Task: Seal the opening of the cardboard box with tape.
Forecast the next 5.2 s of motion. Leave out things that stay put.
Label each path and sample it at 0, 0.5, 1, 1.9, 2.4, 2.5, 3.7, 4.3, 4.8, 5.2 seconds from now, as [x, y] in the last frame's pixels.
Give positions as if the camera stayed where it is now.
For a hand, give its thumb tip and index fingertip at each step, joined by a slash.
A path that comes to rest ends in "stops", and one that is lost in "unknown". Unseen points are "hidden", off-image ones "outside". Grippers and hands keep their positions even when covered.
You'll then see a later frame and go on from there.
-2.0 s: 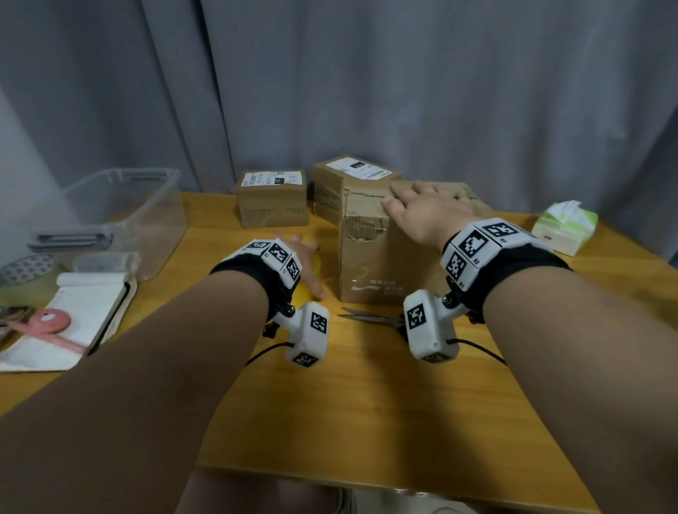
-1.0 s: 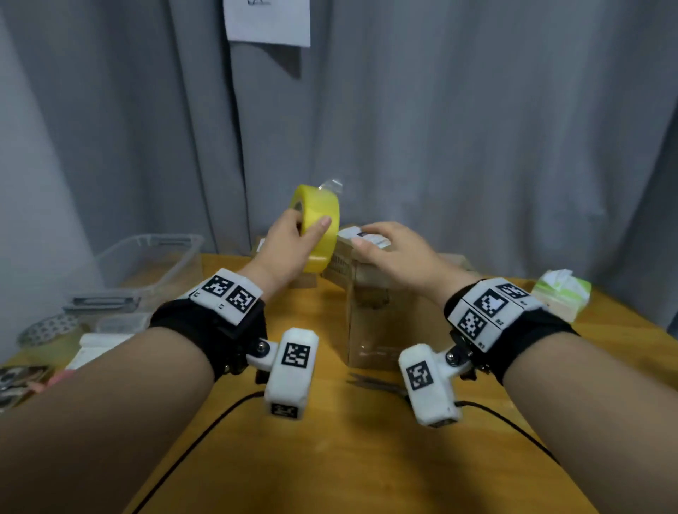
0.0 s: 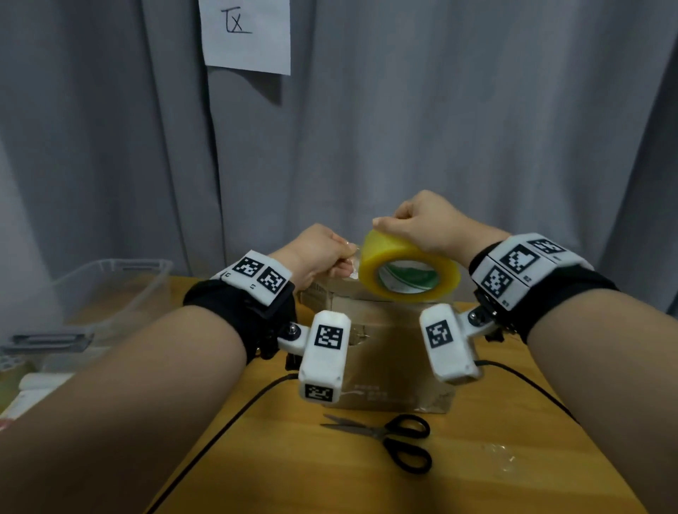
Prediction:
yellow packing tape roll: [408, 267] [386, 267] [407, 247] [387, 277] [387, 279] [387, 276] [391, 269] [393, 264] [422, 268] [415, 266]
left hand: [356, 245]/[354, 253] [326, 275]/[329, 281] [325, 251]/[325, 262] [308, 299]/[302, 314] [323, 306]/[313, 321] [323, 307]/[312, 324] [322, 280]/[348, 303] [363, 305]/[336, 276] [363, 305]/[343, 274] [374, 335]/[349, 284]
right hand: [371, 218]/[400, 240] [345, 211]/[379, 232] [383, 198]/[410, 214] [338, 262]/[365, 253] [330, 259]/[356, 248] [336, 239]/[353, 232] [358, 233]/[377, 219] [366, 224]/[398, 231] [379, 241]/[416, 226] [383, 220]/[411, 231]

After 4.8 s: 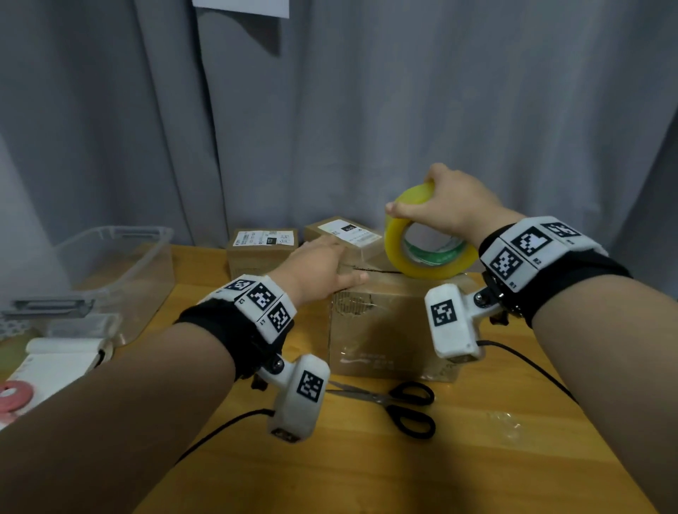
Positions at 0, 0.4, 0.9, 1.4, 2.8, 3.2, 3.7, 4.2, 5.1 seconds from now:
brown cardboard box with white print: [394, 322] [393, 323] [376, 325] [380, 325] [334, 315] [336, 312] [339, 312] stops
yellow packing tape roll: [431, 233] [424, 231] [406, 232] [464, 243] [393, 230] [391, 229] [449, 285] [445, 298] [444, 303]
left hand: [368, 272]/[348, 241] [379, 303]/[354, 251] [377, 309]/[351, 249] [370, 316]/[352, 246] [339, 304]/[320, 248] [356, 305]/[334, 245] [351, 311]/[333, 247] [370, 322]/[362, 255] [405, 305]/[385, 256]
right hand: [386, 203]/[426, 188] [391, 180]/[420, 193] [380, 184]/[408, 204] [410, 210]/[441, 201] [359, 192]/[387, 197] [358, 190]/[383, 197] [410, 253]/[438, 260] [394, 253]/[435, 275] [391, 262]/[430, 272]

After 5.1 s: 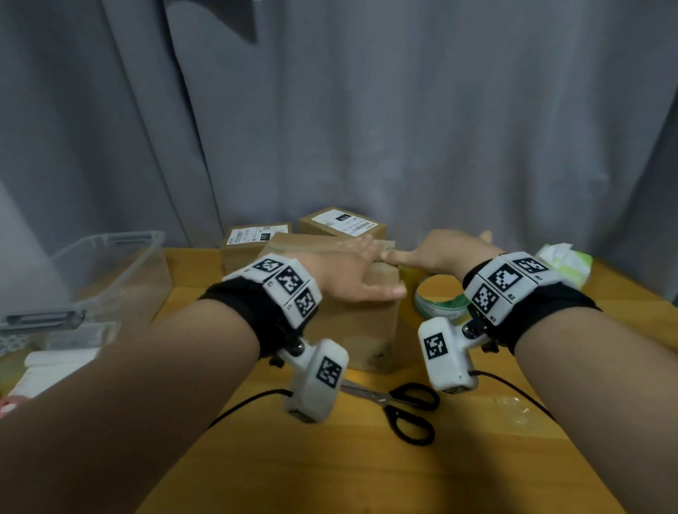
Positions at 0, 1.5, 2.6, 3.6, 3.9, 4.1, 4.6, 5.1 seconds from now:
brown cardboard box with white print: [339, 305] [334, 295] [323, 302] [324, 300] [323, 301] [327, 301] stops
yellow packing tape roll: [442, 288] [347, 173] [354, 193] [429, 217] [425, 216] [427, 218] [433, 221] [433, 268]
left hand: [399, 294]/[378, 244] [309, 205]/[308, 198] [320, 247]/[298, 220] [313, 278]/[290, 220] [334, 282]/[302, 228] [346, 282]/[312, 221] [364, 289]/[337, 238] [368, 289]/[348, 230]
right hand: [383, 249]/[427, 257] [346, 139]/[345, 107] [361, 154]/[325, 136] [416, 180]/[371, 180] [408, 178]/[367, 178] [404, 179]/[368, 182] [417, 181]/[356, 189] [419, 231]/[364, 219]

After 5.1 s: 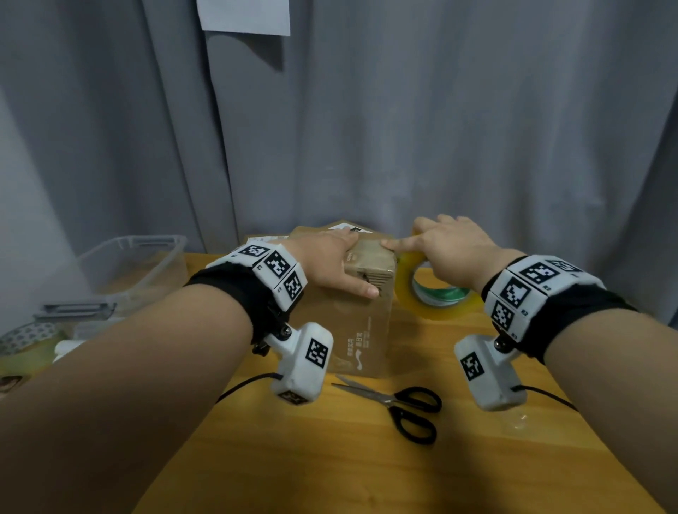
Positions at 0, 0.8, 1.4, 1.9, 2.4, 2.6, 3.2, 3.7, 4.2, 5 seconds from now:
brown cardboard box with white print: [343, 303] [327, 303] [371, 301] [344, 321] [355, 321] [359, 322] [357, 322] [352, 321] [346, 321] [347, 312]
yellow packing tape roll: [439, 278] [428, 267] [388, 196] [312, 229] [391, 234] [393, 235] [391, 234] [397, 233] [384, 234] [452, 250]
left hand: [378, 294]/[361, 241] [344, 276]/[317, 232] [339, 274]/[325, 261] [312, 284]/[308, 265] [316, 275]/[310, 247] [314, 268]/[309, 251] [345, 314]/[322, 248] [346, 298]/[319, 265] [341, 305]/[331, 255] [353, 311]/[336, 254]
right hand: [427, 244]/[377, 231] [443, 258]/[453, 228] [392, 168]/[389, 130] [319, 203]/[293, 175] [402, 205]/[356, 178] [412, 210]/[380, 177] [396, 195]/[353, 185] [402, 210]/[387, 176] [399, 213]/[379, 174] [448, 218]/[402, 207]

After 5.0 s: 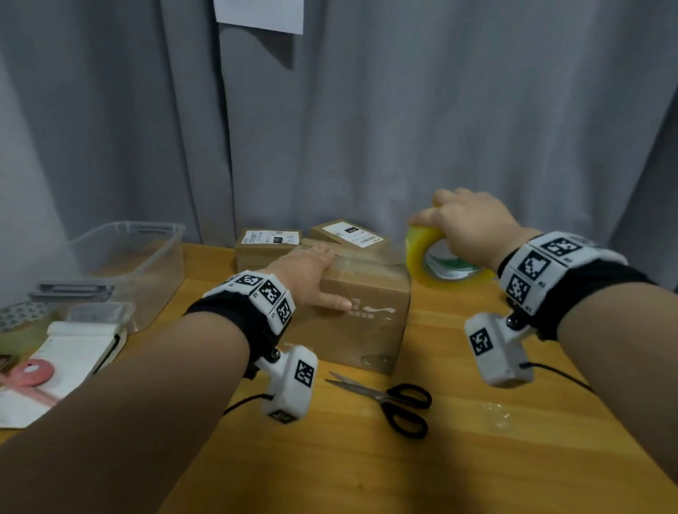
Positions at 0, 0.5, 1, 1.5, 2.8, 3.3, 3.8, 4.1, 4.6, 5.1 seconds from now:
yellow packing tape roll: [449, 252] [449, 257] [425, 220] [443, 212] [446, 252] [455, 269] [449, 303] [442, 304] [440, 304] [444, 300]
left hand: [350, 306]/[336, 250] [377, 303]/[358, 253] [334, 267]/[316, 265] [336, 265]/[317, 234] [381, 301]/[353, 248] [371, 305]/[356, 244] [398, 315]/[390, 258] [376, 268]/[365, 250] [361, 270]/[346, 246] [401, 318]/[405, 256]
right hand: [446, 222]/[403, 209] [449, 224]/[409, 210] [423, 180]/[385, 165] [446, 188]/[405, 170] [442, 224]/[408, 208] [455, 233]/[415, 225] [443, 270]/[397, 250] [429, 268]/[386, 257] [430, 272]/[387, 255] [434, 280]/[402, 250]

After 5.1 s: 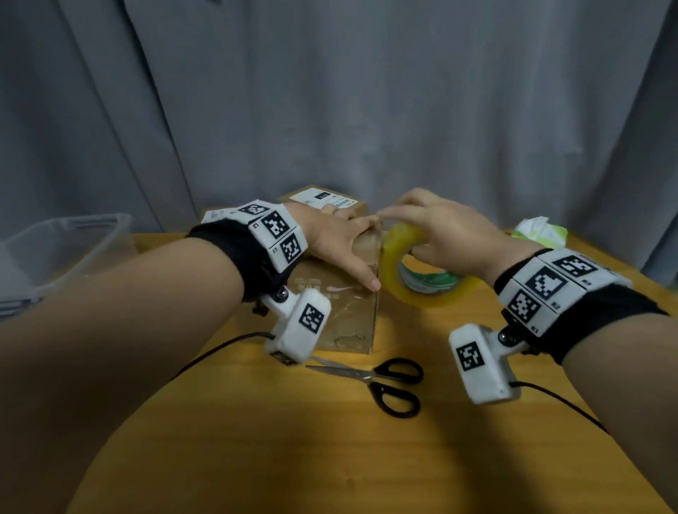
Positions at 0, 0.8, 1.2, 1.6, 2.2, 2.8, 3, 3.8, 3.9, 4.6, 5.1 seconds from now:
brown cardboard box with white print: [326, 284] [324, 252] [284, 275] [285, 276] [319, 267] [324, 272] [323, 272] [329, 271] [328, 272] [332, 273] [341, 271]
yellow packing tape roll: [427, 263] [399, 145] [298, 129] [247, 138] [312, 147] [351, 154] [352, 153] [439, 192] [440, 198] [442, 235] [437, 235]
left hand: [379, 290]/[380, 217] [360, 211]/[340, 148] [270, 171]/[261, 159] [247, 190]/[231, 174] [265, 204]/[267, 191] [316, 218]/[287, 189] [323, 235]/[300, 196] [323, 240]/[307, 194] [323, 242]/[308, 200] [332, 239]/[308, 200] [382, 251]/[370, 186]
right hand: [413, 241]/[374, 211] [394, 121]/[411, 83] [295, 92]/[285, 42] [256, 104]/[213, 70] [320, 116]/[279, 89] [343, 115]/[312, 94] [351, 115]/[319, 93] [435, 148]/[388, 149] [435, 155]/[389, 156] [440, 197]/[387, 190] [424, 197]/[376, 189]

